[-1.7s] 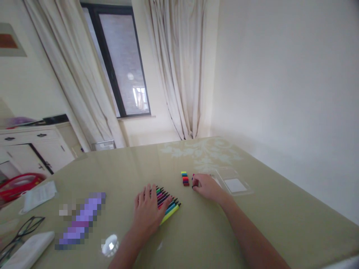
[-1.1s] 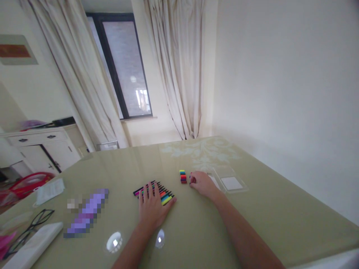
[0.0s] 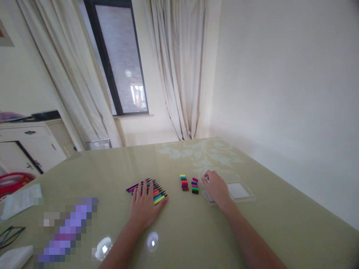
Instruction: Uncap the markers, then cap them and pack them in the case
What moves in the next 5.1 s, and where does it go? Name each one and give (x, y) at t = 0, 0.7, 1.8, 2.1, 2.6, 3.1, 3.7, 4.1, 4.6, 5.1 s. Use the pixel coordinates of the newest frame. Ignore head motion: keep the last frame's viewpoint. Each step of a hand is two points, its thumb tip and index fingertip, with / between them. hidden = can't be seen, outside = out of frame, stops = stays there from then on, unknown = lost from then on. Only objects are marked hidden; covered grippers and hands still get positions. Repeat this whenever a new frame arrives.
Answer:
brown marker: hidden (151, 193) (162, 187) (165, 189) (166, 189) (172, 192) (175, 213) (174, 220) stops
dark purple marker: hidden (148, 191) (148, 191) (148, 191) (148, 191) (148, 191) (148, 191) (148, 191) (150, 191) (152, 184)
dark purple marker cap: (185, 190) (185, 190) (185, 190) (185, 190) (185, 190) (185, 190) (185, 190) (185, 190) (183, 189) (180, 184)
left hand: (165, 196)/(151, 181) (141, 187)/(143, 188) (156, 189)/(159, 188) (160, 191)/(165, 191) (162, 192)/(166, 192) (167, 194)/(171, 195) (170, 219)/(172, 220) (163, 202)/(163, 206) (147, 191)/(148, 194) (149, 189)/(151, 189)
right hand: (205, 177)/(205, 178) (189, 190)/(187, 190) (185, 185)/(183, 185) (183, 185)/(181, 186) (182, 185)/(180, 186) (181, 190)/(180, 192) (190, 187)/(187, 187) (187, 193)/(185, 189) (186, 189)/(184, 189) (182, 187)/(180, 187)

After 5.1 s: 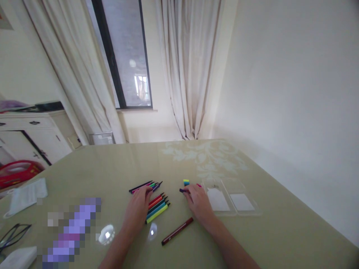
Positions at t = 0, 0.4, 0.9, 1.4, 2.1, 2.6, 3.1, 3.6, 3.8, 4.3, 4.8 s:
dark purple marker: (155, 188) (167, 194) (168, 196) (174, 198) (175, 222) (173, 227) stops
red marker: (156, 199) (156, 199) (156, 199) (156, 199) (156, 199) (154, 193) (151, 192) (152, 193) (153, 193) (160, 196) (169, 198)
red marker cap: (188, 190) (188, 190) (188, 190) (188, 190) (188, 190) (188, 192) (185, 189) (184, 190) (183, 191) (183, 192) (179, 196)
left hand: (151, 192)/(153, 192) (163, 198)/(165, 194) (163, 198)/(167, 195) (167, 200)/(171, 198) (174, 218)/(174, 219) (155, 196)/(154, 193) (146, 194)/(148, 196) (150, 192)/(152, 191) (153, 193)/(153, 194) (160, 195)/(160, 194) (166, 200)/(166, 199)
right hand: (185, 193)/(183, 192) (182, 193)/(184, 191) (185, 190)/(183, 188) (181, 198)/(180, 195) (192, 189)/(189, 189) (190, 191)/(189, 192) (187, 191)/(186, 191) (186, 191)/(183, 190) (185, 192)/(182, 191) (185, 192)/(181, 189) (180, 196)/(176, 194)

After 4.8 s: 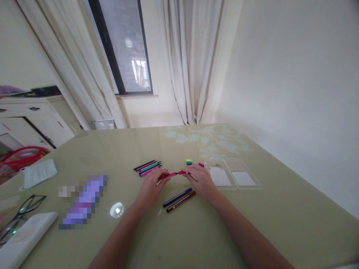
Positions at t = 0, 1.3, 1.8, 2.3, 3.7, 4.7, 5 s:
red marker: (172, 175) (174, 194) stops
orange marker: (158, 175) (158, 175) (166, 170) (175, 173) (177, 197) stops
dark green marker: (158, 178) (158, 178) hidden hidden (159, 176) (175, 176) (175, 176)
dark green marker cap: (189, 164) (189, 164) (189, 164) hidden (190, 171) (186, 173) (185, 175)
left hand: (170, 177)/(169, 176) (151, 175)/(153, 177) (160, 172)/(162, 170) (167, 175)/(171, 175) (156, 178)/(157, 179) (170, 177)/(172, 177) (170, 177)/(173, 176)
right hand: (184, 173)/(179, 172) (192, 172)/(190, 169) (190, 172)/(190, 171) (185, 170)/(184, 170) (192, 172)/(189, 171) (184, 174)/(181, 173) (182, 175)/(180, 175)

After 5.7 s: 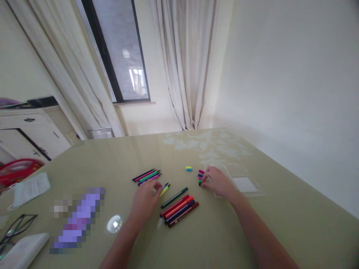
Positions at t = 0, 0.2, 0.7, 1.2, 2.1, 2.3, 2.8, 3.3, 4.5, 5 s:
black marker: (144, 174) (144, 174) (145, 173) (142, 172) (177, 179) (176, 181) (177, 190) stops
bright green marker: (149, 176) (149, 176) (149, 176) (149, 176) (149, 176) (149, 176) (149, 176) (149, 176) (149, 176) (156, 179)
black marker cap: (200, 185) (198, 183) (196, 182) (193, 176) (189, 178) (188, 181) hidden hidden hidden hidden
bright green marker cap: (200, 181) (200, 181) (200, 181) (200, 181) (200, 181) (200, 181) (200, 181) (201, 180) (196, 174) (194, 173)
left hand: (163, 188)/(163, 190) (161, 190)/(160, 189) (138, 176)/(139, 172) (138, 175)/(139, 173) (166, 182)/(167, 179) (166, 183)/(168, 181) (173, 192)/(174, 192) (152, 181)/(153, 181) (144, 178)/(144, 180) (147, 180)/(149, 182)
right hand: (202, 184)/(202, 184) (199, 184)/(199, 184) (197, 184)/(197, 184) (194, 178)/(194, 178) (188, 178)/(186, 178) (187, 180)/(186, 181) (200, 168)/(198, 171) (200, 181)/(199, 181) (194, 175)/(193, 176) (192, 175)/(192, 175)

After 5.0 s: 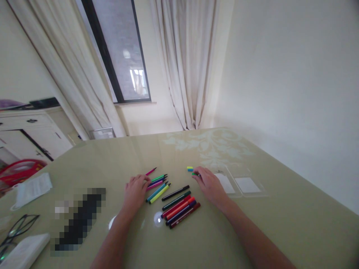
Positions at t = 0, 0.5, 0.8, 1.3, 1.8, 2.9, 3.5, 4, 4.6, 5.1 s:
bright green marker: (156, 179) (159, 179) (175, 178) (179, 181) (179, 187) (178, 193) stops
magenta marker: (155, 185) (155, 185) hidden hidden hidden (157, 183) (166, 182) (177, 186) (180, 189) (174, 198)
bright green marker cap: (196, 173) (194, 175) (190, 176) (190, 180) hidden hidden hidden hidden hidden hidden
magenta marker cap: (203, 178) (203, 178) (203, 178) (203, 178) (203, 178) (202, 178) (185, 182) (185, 185) hidden hidden
left hand: (148, 180)/(150, 182) (152, 180)/(155, 179) (166, 182)/(168, 180) (170, 185)/(172, 182) (172, 190)/(174, 188) (153, 184)/(152, 184) (164, 182)/(164, 183) (171, 187)/(172, 188) (176, 193)/(175, 195) (151, 179)/(153, 180)
right hand: (194, 176)/(193, 175) (193, 177)/(190, 176) (189, 177)/(187, 176) (188, 179)/(185, 179) (199, 167)/(195, 167) (202, 178)/(202, 179) (184, 182)/(184, 182) (182, 184)/(182, 184) (188, 177)/(185, 177) (194, 178)/(190, 172)

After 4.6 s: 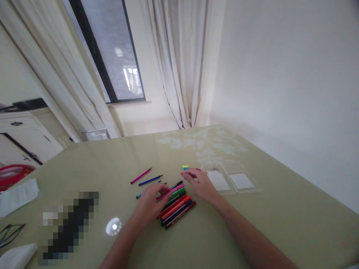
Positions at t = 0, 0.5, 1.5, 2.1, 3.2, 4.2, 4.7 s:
magenta marker: (175, 189) (168, 198) stops
light blue marker: (153, 187) (153, 187) (170, 184) (173, 188) (169, 199) stops
yellow marker: (156, 190) (156, 190) hidden hidden (159, 182) (174, 184) (174, 185)
light blue marker cap: (186, 169) (187, 172) (179, 180) (179, 185) hidden hidden hidden
yellow marker cap: (185, 166) (185, 166) (185, 166) (185, 166) (183, 175) (181, 181) (180, 182)
left hand: (172, 193)/(171, 194) (146, 180)/(148, 180) (166, 186)/(166, 186) (169, 189)/(171, 189) (156, 184)/(158, 186) (168, 187)/(172, 187) (169, 188)/(173, 188)
right hand: (184, 176)/(181, 176) (190, 176)/(186, 171) (181, 181)/(176, 180) (179, 184)/(177, 186) (185, 175)/(184, 176) (180, 181)/(178, 181) (181, 180)/(179, 179)

